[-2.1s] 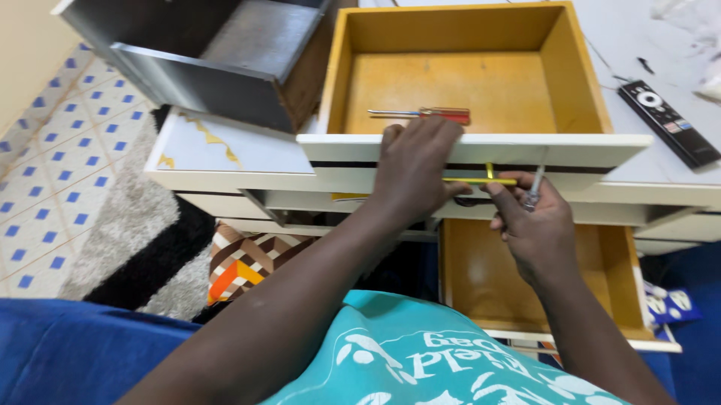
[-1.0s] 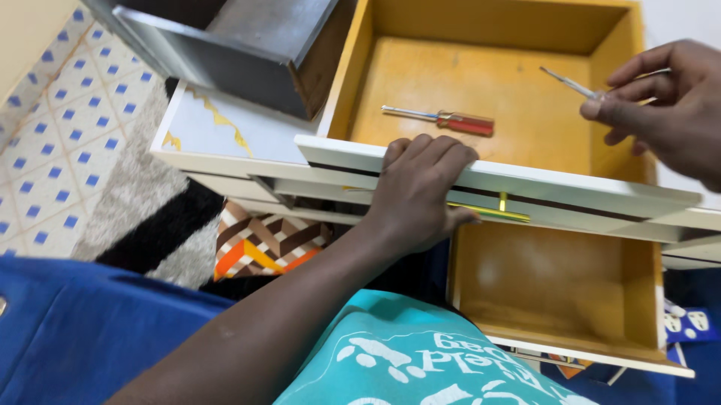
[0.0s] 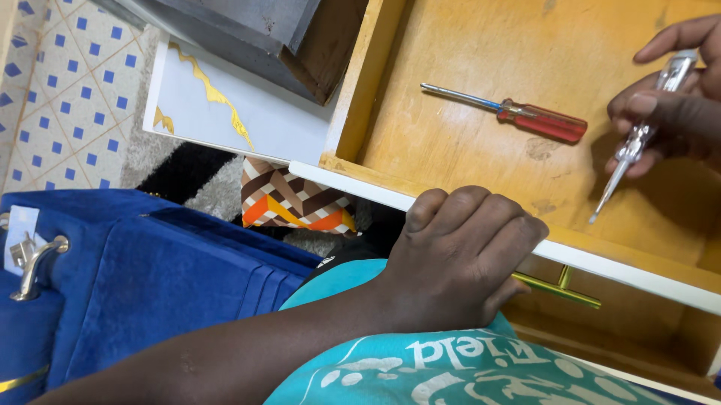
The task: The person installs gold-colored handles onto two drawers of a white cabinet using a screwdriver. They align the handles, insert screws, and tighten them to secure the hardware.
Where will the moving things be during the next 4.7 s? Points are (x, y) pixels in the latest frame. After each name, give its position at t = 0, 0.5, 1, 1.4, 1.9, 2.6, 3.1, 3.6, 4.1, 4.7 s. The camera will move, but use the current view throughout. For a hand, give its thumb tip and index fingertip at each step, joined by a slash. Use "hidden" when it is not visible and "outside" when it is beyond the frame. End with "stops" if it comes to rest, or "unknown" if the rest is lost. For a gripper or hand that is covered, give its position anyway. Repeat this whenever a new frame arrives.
yellow wooden drawer with white front: (575, 96) (578, 108) (573, 121) (575, 127) (571, 131) (573, 128) (576, 132) (581, 140) (589, 151) (591, 151)
red-handled screwdriver: (509, 113) (509, 113) (509, 113) (509, 113) (509, 113) (509, 113) (509, 113) (509, 113) (488, 110) (706, 140)
clear tester screwdriver: (642, 133) (624, 158) (624, 172) (623, 178) (617, 179) (620, 176) (657, 152) (647, 175) stops
gold bar handle: (535, 283) (538, 289) (537, 299) (535, 300) (533, 299) (533, 298) (535, 298) (536, 301) (546, 310) (539, 310)
left hand: (511, 294)/(537, 239) (518, 300)/(545, 239) (518, 307)/(545, 243) (522, 307)/(545, 248) (520, 307)/(542, 247) (518, 306)/(538, 248) (526, 305)/(539, 249) (526, 304)/(541, 251) (536, 315)/(555, 256) (531, 311)/(557, 256)
right hand: (636, 103)/(654, 79) (619, 136)/(617, 109) (631, 130)/(611, 84) (631, 123)/(606, 80) (613, 132)/(602, 99) (607, 154)/(609, 107) (610, 116)/(638, 60) (599, 125)/(631, 32) (436, 113)/(450, 88) outside/(679, 18)

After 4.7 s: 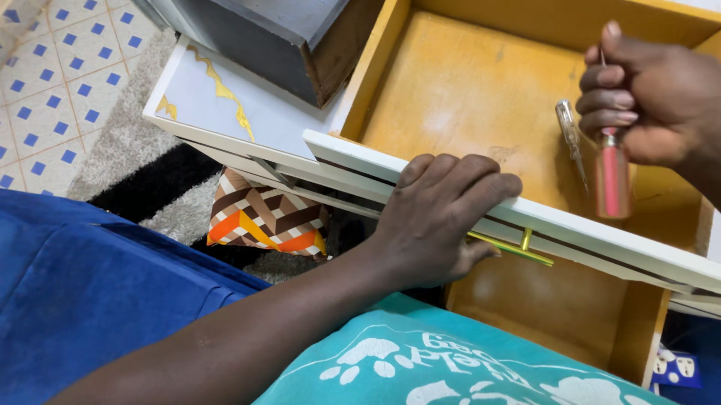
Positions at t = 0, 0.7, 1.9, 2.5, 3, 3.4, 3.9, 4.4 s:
yellow wooden drawer with white front: (535, 113) (534, 99) (504, 114) (501, 109) (507, 108) (508, 107) (515, 107) (520, 112)
red-handled screwdriver: (609, 141) (559, 153) (497, 123) (484, 124) (482, 123) (477, 108) (484, 113) (483, 103)
left hand: (491, 256)/(512, 188) (490, 252)/(510, 189) (492, 240)/(510, 201) (486, 252)/(509, 198) (483, 259)/(510, 203) (482, 256)/(511, 193) (483, 257)/(510, 201) (484, 260)/(511, 201)
right hand: (604, 32)/(588, 57) (584, 157)/(578, 135) (510, 81)/(503, 109) (509, 98)/(491, 79) (479, 95)/(487, 101) (481, 73)/(476, 60) (484, 89)/(492, 88) (489, 72)/(482, 75)

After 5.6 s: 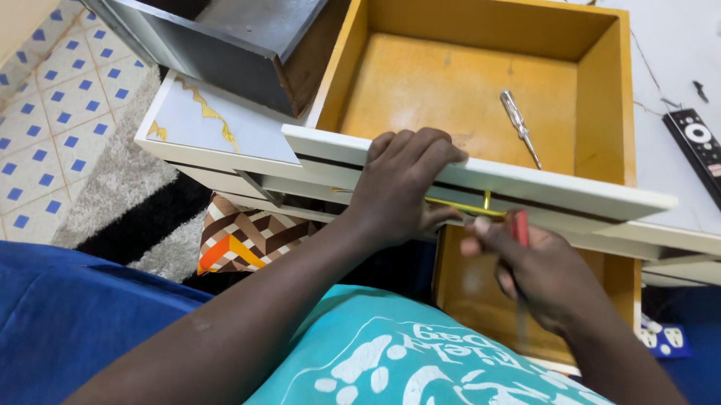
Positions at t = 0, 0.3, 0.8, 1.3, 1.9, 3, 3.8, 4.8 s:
yellow wooden drawer with white front: (479, 113) (469, 113) (471, 104) (473, 98) (461, 104) (465, 107) (486, 98) (484, 95)
red-handled screwdriver: (520, 276) (502, 260) (499, 254) (557, 258) (670, 187) (681, 201) (645, 217) outside
gold bar handle: (453, 205) (448, 204) (444, 199) (450, 196) (445, 197) (447, 203) (432, 183) (411, 162)
left hand: (457, 221)/(460, 157) (444, 224)/(447, 142) (415, 215)/(402, 177) (423, 196)/(450, 146) (421, 202)/(448, 148) (426, 196)/(443, 157) (402, 157)/(434, 134) (385, 142)/(420, 111)
right hand: (478, 225)/(477, 242) (487, 210)/(478, 217) (485, 207)/(476, 214) (523, 243)/(532, 249) (606, 193)/(613, 183) (609, 208)/(616, 194) (584, 223)/(599, 210) (677, 143)/(675, 156)

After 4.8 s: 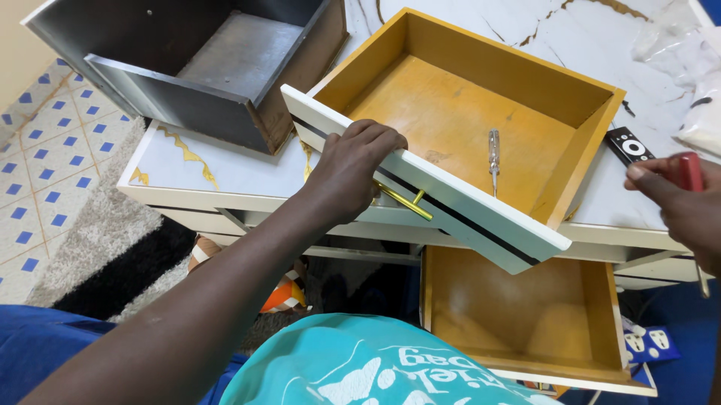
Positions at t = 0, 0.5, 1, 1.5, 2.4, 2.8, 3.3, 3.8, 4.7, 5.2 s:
yellow wooden drawer with white front: (453, 133) (454, 129) (453, 136) (441, 149) (440, 143) (452, 143) (454, 131) stops
red-handled screwdriver: (694, 214) (563, 201) (523, 213) (454, 233) (493, 137) (461, 160) (450, 155) (438, 158) (428, 149) (443, 168)
gold bar handle: (394, 196) (392, 192) (371, 188) (336, 178) (321, 145) (324, 152) (323, 137) (326, 139) (325, 131) (330, 132)
left hand: (369, 179)/(398, 149) (370, 194)/(347, 117) (377, 160)/(368, 171) (383, 156)/(314, 162) (362, 135)/(352, 125) (314, 104)/(332, 128) (325, 94)/(343, 112) (323, 87)/(339, 116) (363, 99)/(351, 108) (366, 101)/(350, 109)
right hand: (626, 165)/(628, 176) (513, 209)/(518, 201) (472, 229)/(489, 221) (414, 245)/(432, 233) (537, 113)/(512, 140) (487, 155)/(470, 165) (470, 154)/(459, 155) (458, 162)/(449, 157) (450, 164)/(415, 151) (442, 157)/(431, 172)

